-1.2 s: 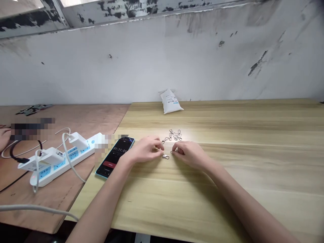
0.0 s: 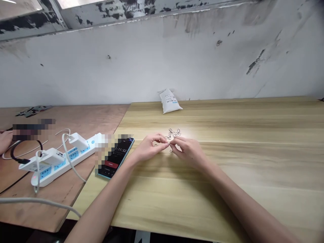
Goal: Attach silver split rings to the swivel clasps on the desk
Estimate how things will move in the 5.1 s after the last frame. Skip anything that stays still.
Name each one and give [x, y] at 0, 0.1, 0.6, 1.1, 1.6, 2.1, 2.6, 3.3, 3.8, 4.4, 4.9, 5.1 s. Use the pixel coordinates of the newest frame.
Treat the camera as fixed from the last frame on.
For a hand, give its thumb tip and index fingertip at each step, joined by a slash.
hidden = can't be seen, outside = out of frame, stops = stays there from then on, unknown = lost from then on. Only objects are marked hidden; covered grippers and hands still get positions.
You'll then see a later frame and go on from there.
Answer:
silver swivel clasp: [169, 143] [169, 144] [166, 145] [167, 144] [165, 147] [168, 161] stops
silver swivel clasp: [165, 139] [165, 139] [165, 139] [165, 139] [165, 139] [165, 139] [165, 140] [165, 143] [167, 146] [168, 147] [168, 145] [170, 141]
left hand: [169, 144]/[169, 148] [169, 145]/[169, 148] [164, 144]/[165, 146] [165, 141]/[166, 142] [159, 145]/[159, 147] [160, 143]/[160, 144] [163, 146]/[163, 147] [162, 143]/[163, 144] [164, 144]/[167, 143] [167, 146]/[167, 147] [168, 146]/[169, 145] [169, 143]/[171, 141]
right hand: [172, 144]/[170, 147] [172, 144]/[171, 148] [171, 147]/[170, 150] [169, 145]/[170, 151] [169, 148]/[165, 150] [180, 143]/[175, 145] [178, 143]/[174, 145] [178, 144]/[173, 146] [173, 145]/[172, 146] [171, 147]/[170, 149] [170, 147]/[169, 149] [171, 143]/[168, 146]

